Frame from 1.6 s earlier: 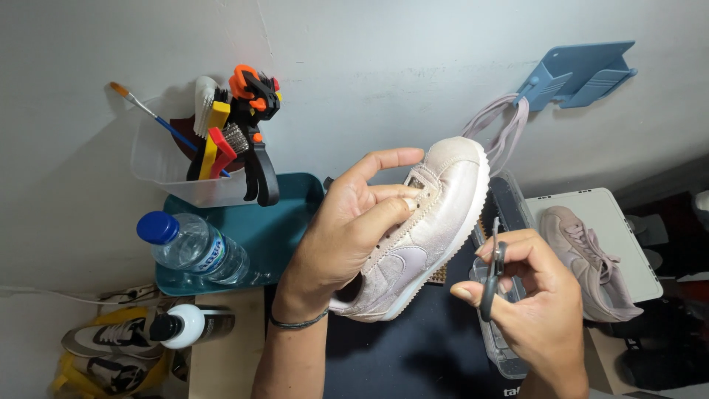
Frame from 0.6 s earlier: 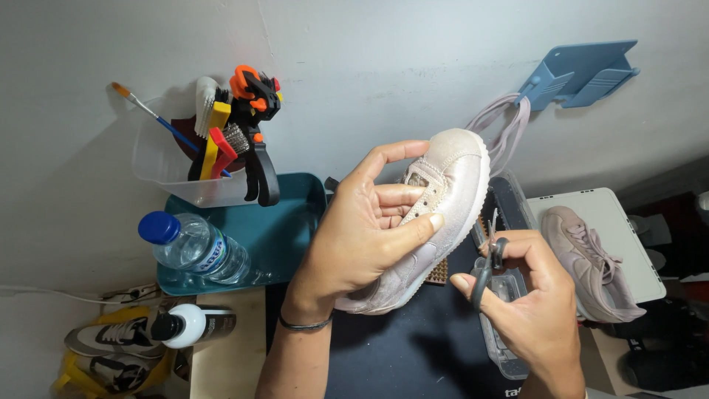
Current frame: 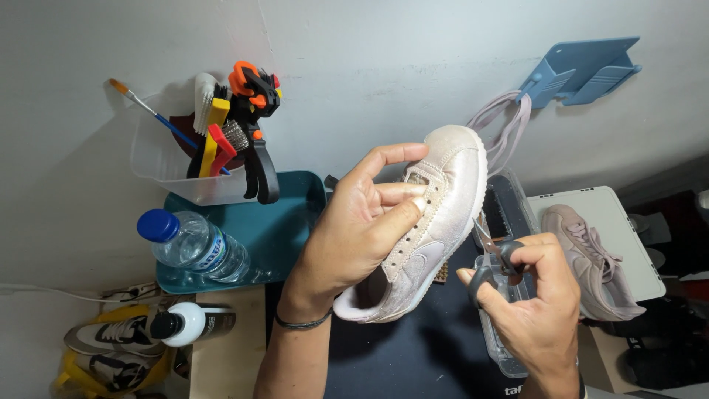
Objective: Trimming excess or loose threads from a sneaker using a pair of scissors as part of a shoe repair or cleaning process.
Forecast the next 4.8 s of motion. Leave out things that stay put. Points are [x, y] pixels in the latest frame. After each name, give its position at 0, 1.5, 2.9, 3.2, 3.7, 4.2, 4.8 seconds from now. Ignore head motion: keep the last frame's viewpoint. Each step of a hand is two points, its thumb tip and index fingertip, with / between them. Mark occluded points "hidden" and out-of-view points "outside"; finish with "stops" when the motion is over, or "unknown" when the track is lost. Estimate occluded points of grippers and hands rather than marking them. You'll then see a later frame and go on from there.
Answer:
pale pink sneaker without laces: [427, 227] [431, 216] [437, 204] [429, 201] [424, 201] [427, 193] [430, 184]
small scissors with dark handles: [492, 250] [496, 239] [483, 221] [479, 209] [464, 208] [466, 202] [461, 198]
left hand: [419, 207]/[430, 155] [435, 193]/[415, 143] [429, 190]/[410, 157] [422, 185]/[401, 154] [414, 180]/[396, 146] [423, 183]/[403, 148] [431, 182]/[410, 137]
right hand: [465, 273]/[511, 264] [467, 260]/[512, 250] [473, 250]/[506, 245] [459, 233]/[498, 235] [444, 237]/[487, 238] [459, 232]/[492, 230] [458, 229]/[490, 227]

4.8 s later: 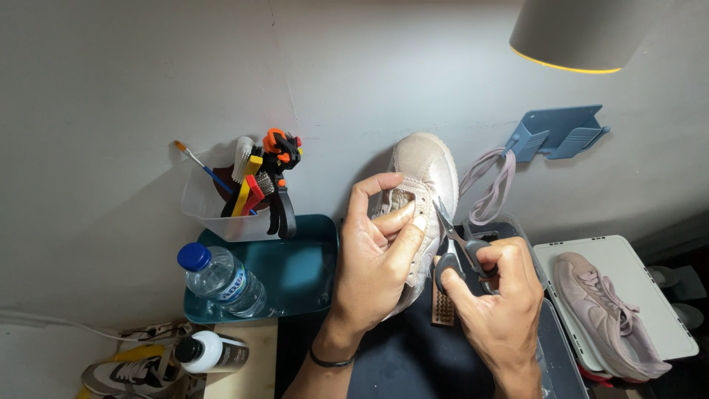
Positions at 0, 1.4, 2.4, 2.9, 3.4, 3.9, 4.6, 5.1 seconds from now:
pale pink sneaker without laces: [421, 224] [430, 232] [442, 250] [443, 250] [443, 251] [442, 252] [428, 258] [413, 255]
small scissors with dark handles: [454, 238] [473, 255] [490, 259] [489, 257] [489, 258] [490, 256] [508, 320] [483, 345]
left hand: [422, 222]/[404, 186] [419, 233]/[411, 196] [427, 251]/[427, 205] [429, 251]/[429, 205] [428, 251]/[430, 205] [427, 252]/[431, 206] [417, 238]/[425, 202] [405, 225]/[410, 190]
right hand: [453, 266]/[480, 264] [474, 283]/[506, 254] [503, 278]/[525, 257] [503, 277]/[523, 261] [503, 275]/[523, 264] [505, 272]/[526, 265] [466, 334]/[467, 289] [445, 354]/[439, 303]

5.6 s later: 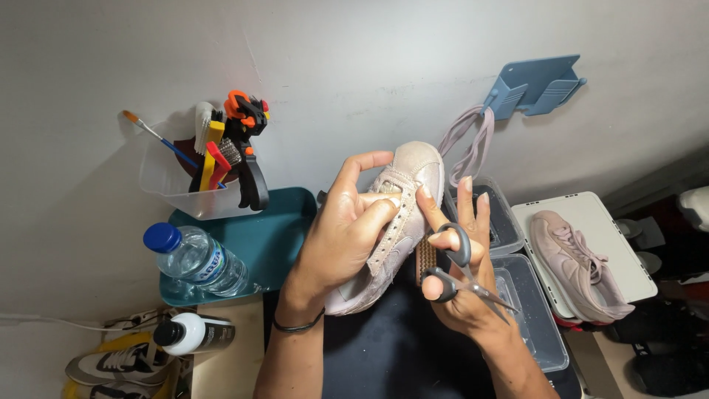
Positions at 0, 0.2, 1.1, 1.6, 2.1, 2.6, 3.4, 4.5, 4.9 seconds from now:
pale pink sneaker without laces: [394, 231] [399, 235] [402, 234] [412, 237] [405, 242] [402, 242] [393, 248] [395, 257] [394, 256]
small scissors with dark handles: [466, 280] [474, 267] [484, 217] [475, 216] [474, 222] [475, 222] [462, 231] [452, 234] [453, 234]
left hand: [388, 205]/[397, 163] [393, 207]/[400, 164] [399, 211]/[402, 170] [411, 222]/[415, 175] [413, 224]/[408, 174] [404, 216]/[402, 177] [389, 205]/[393, 186] [433, 236]/[388, 182] [427, 223]/[396, 192]
right hand: [427, 291]/[437, 251] [438, 277]/[442, 238] [448, 229]/[470, 217] [440, 234]/[457, 218] [439, 236]/[457, 222] [441, 237]/[458, 223] [428, 244]/[434, 208] [427, 243]/[423, 233] [427, 246]/[426, 234]

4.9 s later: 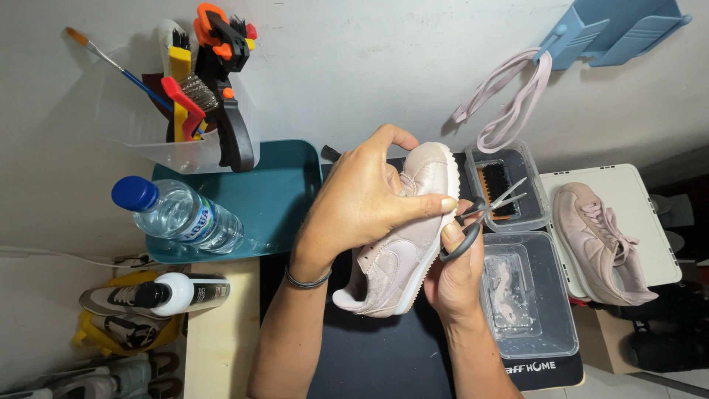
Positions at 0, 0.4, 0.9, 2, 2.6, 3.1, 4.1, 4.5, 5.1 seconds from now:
pale pink sneaker without laces: [408, 235] [405, 239] [400, 243] [399, 248] [412, 255] [404, 266] [401, 271] [408, 259] [361, 303]
small scissors with dark handles: [481, 213] [479, 214] [475, 214] [473, 215] [479, 212] [460, 208] [456, 214] [476, 224] [447, 266]
left hand: [455, 203]/[418, 158] [440, 184]/[410, 161] [429, 170]/[401, 164] [434, 176]/[404, 182] [403, 148]/[384, 176] [405, 163]/[396, 177] [452, 232]/[406, 178] [429, 286]/[365, 189] [340, 365]/[317, 368]
right hand: [448, 224]/[447, 209] [446, 228]/[446, 213] [444, 233]/[440, 207] [444, 232]/[440, 208] [458, 225]/[429, 200] [449, 225]/[394, 200] [443, 233]/[385, 207] [455, 231]/[408, 192] [424, 287]/[417, 270]

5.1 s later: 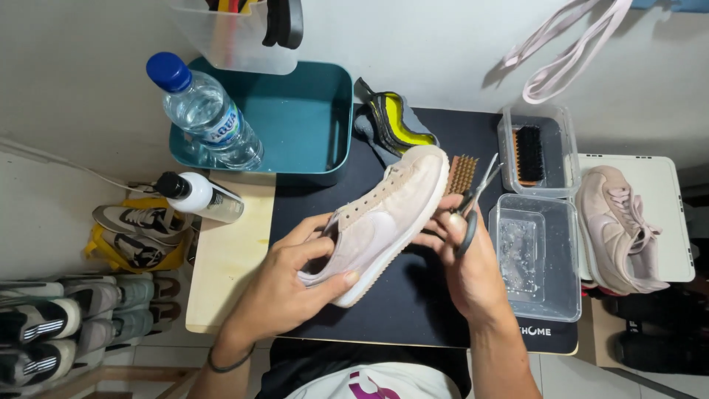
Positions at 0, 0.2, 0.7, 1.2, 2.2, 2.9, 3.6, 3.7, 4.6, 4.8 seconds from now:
pale pink sneaker without laces: [380, 224] [359, 244] [356, 237] [355, 235] [362, 233] [361, 247] [385, 264] [384, 264] [396, 267] [393, 272]
small scissors with dark handles: [473, 202] [453, 241] [428, 264] [423, 259] hidden hidden hidden hidden hidden hidden
left hand: [353, 276]/[329, 276] [328, 288]/[313, 285] [328, 287]/[316, 279] [328, 279]/[321, 281] [336, 267]/[344, 259] [354, 256]/[375, 229] [399, 269]/[403, 244] [403, 269]/[407, 244] [373, 312]/[393, 270] [380, 303]/[391, 262]
right hand: [447, 218]/[439, 205] [430, 262]/[422, 249] [413, 282]/[443, 290] [420, 272]/[436, 291] [421, 234]/[417, 198] [425, 224]/[420, 192] [438, 229]/[428, 195] [440, 230]/[432, 196] [447, 228]/[430, 204] [415, 238]/[426, 207]

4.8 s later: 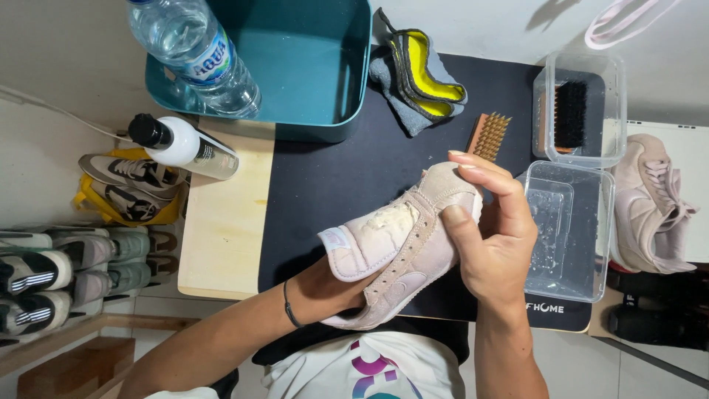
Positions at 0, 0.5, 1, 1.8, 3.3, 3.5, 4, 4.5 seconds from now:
pale pink sneaker without laces: [408, 244] [406, 243] [404, 236] [373, 234] [376, 244] [376, 246] [374, 254] [375, 255]
left hand: [386, 273]/[403, 231] [384, 255]/[394, 216] [340, 212]/[345, 187] [377, 240]/[382, 204] [374, 261]/[387, 229] [371, 262]/[384, 229] [368, 268]/[386, 236] [361, 293]/[383, 261]
right hand: [447, 211]/[463, 174] [482, 184]/[464, 169] [454, 203]/[470, 154] [411, 284]/[392, 208] [451, 264]/[431, 187] [442, 311]/[420, 223] [459, 286]/[424, 218] [439, 332]/[406, 259]

